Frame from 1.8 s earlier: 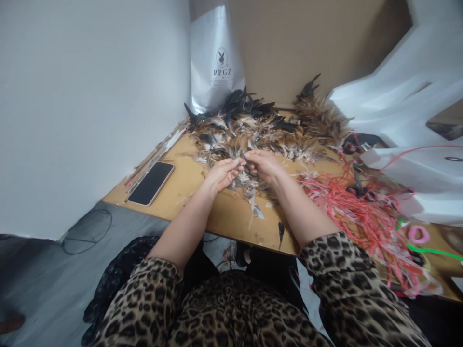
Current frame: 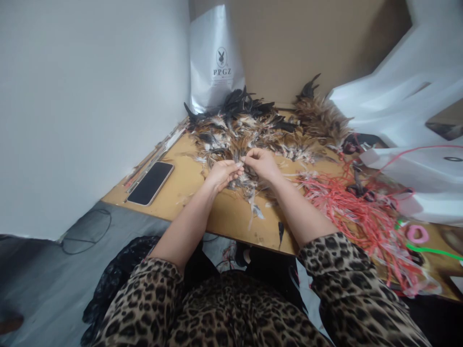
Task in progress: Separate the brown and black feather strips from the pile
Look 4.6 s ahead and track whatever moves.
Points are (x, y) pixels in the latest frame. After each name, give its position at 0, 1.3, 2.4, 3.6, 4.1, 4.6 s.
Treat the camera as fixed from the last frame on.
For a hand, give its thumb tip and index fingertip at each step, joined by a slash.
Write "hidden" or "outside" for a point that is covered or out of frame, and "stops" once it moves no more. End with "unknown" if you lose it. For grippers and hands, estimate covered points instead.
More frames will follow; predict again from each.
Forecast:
right hand: (241, 158)/(247, 162) (240, 156)/(244, 158) (245, 153)/(246, 146) (245, 154)/(246, 141) (243, 155)/(245, 142) (240, 157)/(242, 156)

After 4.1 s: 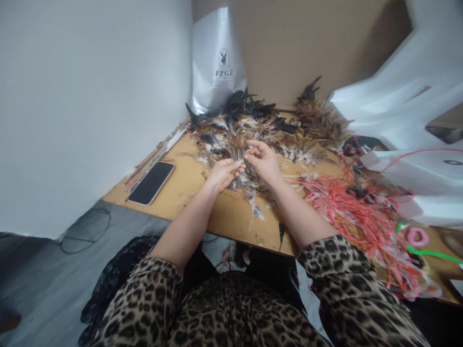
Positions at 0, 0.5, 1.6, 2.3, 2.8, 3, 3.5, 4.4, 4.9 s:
right hand: (244, 156)/(247, 143) (242, 157)/(243, 157) (243, 158)/(243, 160) (242, 158)/(243, 158) (244, 160)/(248, 164) (243, 157)/(249, 163) (243, 160)/(250, 167) (242, 162)/(243, 150) (245, 162)/(246, 147)

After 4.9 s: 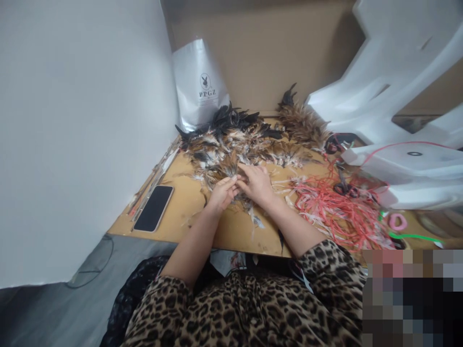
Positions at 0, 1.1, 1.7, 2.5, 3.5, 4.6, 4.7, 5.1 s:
bunch of brown feathers: (231, 167) (227, 168) (229, 169) (233, 169) (233, 173) (236, 173) (236, 173) (230, 176)
pale tying string: hidden (293, 197) (264, 173) (249, 179) (248, 181) (245, 184) (244, 185) (240, 187)
left hand: (237, 178)/(240, 178) (233, 176)/(237, 177) (235, 179)/(238, 179) (238, 179)/(241, 181) (245, 184)/(243, 190) (243, 181)/(244, 189) (243, 182)/(243, 190) (247, 190)/(245, 198)
right hand: (239, 180)/(238, 165) (278, 185)/(277, 185) (278, 170)/(272, 170) (256, 178)/(254, 180) (254, 177)/(255, 181) (248, 185)/(249, 189) (248, 187)/(248, 191) (246, 189)/(249, 191)

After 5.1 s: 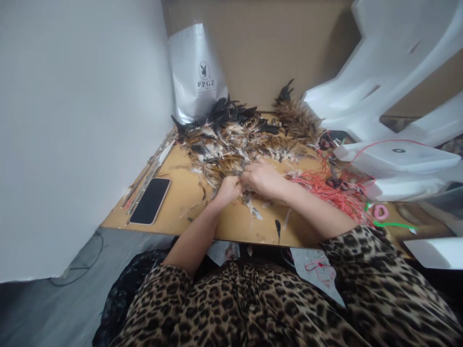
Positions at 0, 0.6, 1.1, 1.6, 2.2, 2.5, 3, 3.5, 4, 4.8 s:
pale tying string: (240, 179) (243, 174) (244, 174) (247, 173) (248, 175) (245, 171) (247, 173) (246, 173) (247, 173) (244, 176)
left hand: (247, 182)/(245, 190) (243, 174)/(244, 181) (245, 176)/(243, 182) (250, 179)/(250, 183) (250, 181)/(249, 183) (244, 174)/(245, 176) (244, 174)/(247, 174) (246, 176)/(246, 172) (247, 178)/(246, 178) (244, 175)/(241, 175)
right hand: (246, 181)/(249, 183) (246, 173)/(247, 176) (246, 174)/(247, 178) (248, 171)/(244, 172) (250, 169)/(249, 169) (249, 169)/(248, 169) (250, 172)/(249, 172) (248, 172)/(248, 176) (251, 172)/(247, 169) (249, 177)/(247, 178)

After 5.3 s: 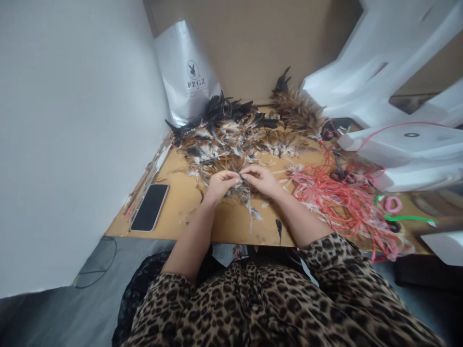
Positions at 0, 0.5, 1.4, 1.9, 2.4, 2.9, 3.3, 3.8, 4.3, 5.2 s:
right hand: (244, 176)/(240, 175) (243, 179)/(239, 179) (241, 180)/(238, 178) (244, 175)/(241, 172) (245, 177)/(243, 177) (251, 173)/(249, 174) (252, 170)/(249, 170) (246, 176)/(243, 175) stops

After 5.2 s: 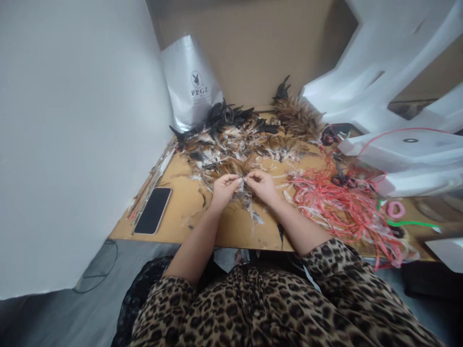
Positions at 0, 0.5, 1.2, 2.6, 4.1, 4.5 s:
bunch of brown feathers: (236, 170) (237, 170) (240, 170) (253, 161) (282, 147) (279, 148)
pale tying string: (242, 178) (242, 180) (242, 180) (252, 171) hidden hidden
left hand: (242, 179)/(239, 179) (239, 181)/(238, 182) (243, 181)/(241, 186) (237, 177)/(238, 175) (227, 173)/(229, 172) (222, 171)/(224, 170)
right hand: (245, 178)/(246, 180) (244, 180)/(247, 181) (243, 179)/(246, 181) (254, 170)/(257, 175) (289, 152)/(285, 150) (292, 142)/(290, 139)

